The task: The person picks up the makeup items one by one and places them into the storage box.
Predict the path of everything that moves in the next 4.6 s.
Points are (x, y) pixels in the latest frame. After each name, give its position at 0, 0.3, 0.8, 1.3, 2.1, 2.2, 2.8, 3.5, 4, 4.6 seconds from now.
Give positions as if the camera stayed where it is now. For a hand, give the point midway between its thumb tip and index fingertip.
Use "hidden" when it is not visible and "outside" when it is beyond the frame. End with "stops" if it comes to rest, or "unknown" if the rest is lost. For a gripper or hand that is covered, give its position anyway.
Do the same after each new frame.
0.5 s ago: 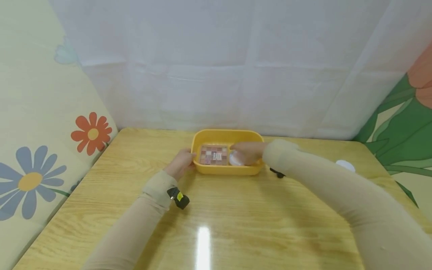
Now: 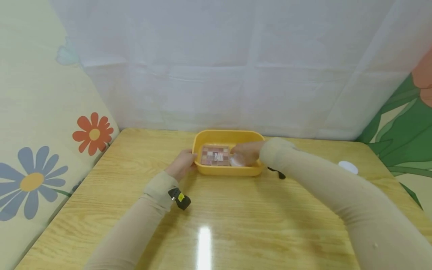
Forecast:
right hand: (239, 158) (239, 161) (238, 160) (238, 159) (264, 153) (267, 153) (272, 154) (286, 157) (297, 159) (306, 161)

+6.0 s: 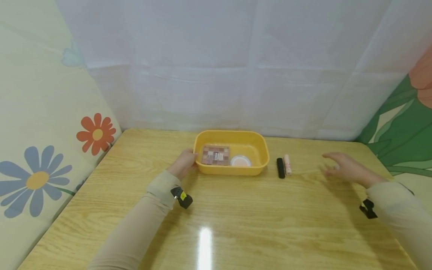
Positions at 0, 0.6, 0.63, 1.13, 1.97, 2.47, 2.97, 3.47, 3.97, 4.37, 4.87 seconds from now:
small white round jar: hidden (343, 168) (343, 168) (343, 168) (342, 168) (342, 168) (340, 169) (340, 171) (340, 172) (336, 172) (330, 171)
right hand: (328, 165) (334, 166) (335, 166) (339, 166) (340, 167) (340, 167) (339, 168) (341, 170) (340, 172) (336, 173) (329, 171)

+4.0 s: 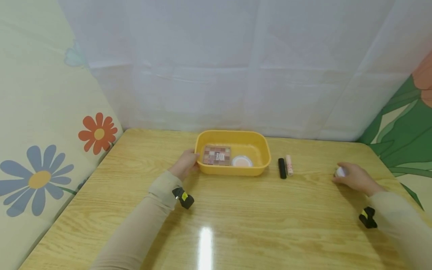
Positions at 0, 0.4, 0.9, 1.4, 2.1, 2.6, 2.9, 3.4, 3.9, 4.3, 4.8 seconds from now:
small white round jar: (342, 173) (338, 173) (332, 172) (326, 172) (320, 171) (312, 168) (307, 166) (299, 162) (290, 161) (283, 159) (270, 155)
right hand: (342, 173) (338, 173) (331, 172) (325, 171) (318, 170) (311, 167) (305, 165) (296, 161) (287, 160) (280, 158) (266, 153)

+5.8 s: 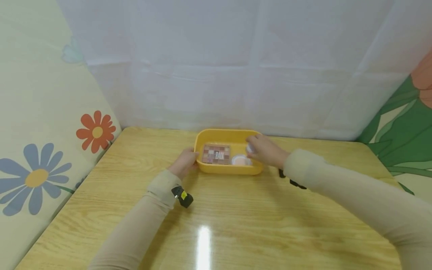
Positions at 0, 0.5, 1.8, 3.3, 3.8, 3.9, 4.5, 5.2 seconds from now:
small white round jar: (252, 149) (250, 147) (243, 145) (239, 146) stops
right hand: (249, 149) (251, 150) (243, 147) (238, 146) (237, 148) (236, 148) (237, 148) (238, 144)

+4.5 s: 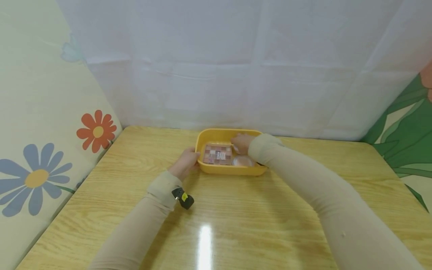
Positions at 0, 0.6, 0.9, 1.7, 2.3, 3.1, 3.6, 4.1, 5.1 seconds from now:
right hand: (238, 148) (239, 145) (239, 142) (253, 138) (264, 138) (281, 141) (287, 145) (293, 151) (297, 159)

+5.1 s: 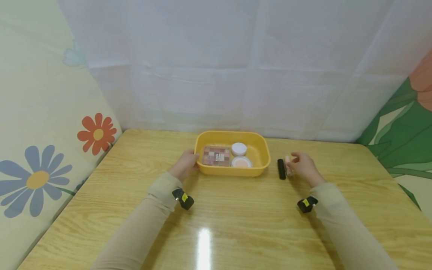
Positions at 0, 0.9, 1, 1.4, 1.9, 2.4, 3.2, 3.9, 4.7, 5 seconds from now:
pink lipstick tube: (288, 166) (291, 164) (291, 164) (296, 162) (286, 155) (275, 148) (259, 148) (245, 148) (234, 142) (231, 141)
right hand: (294, 159) (294, 167) stops

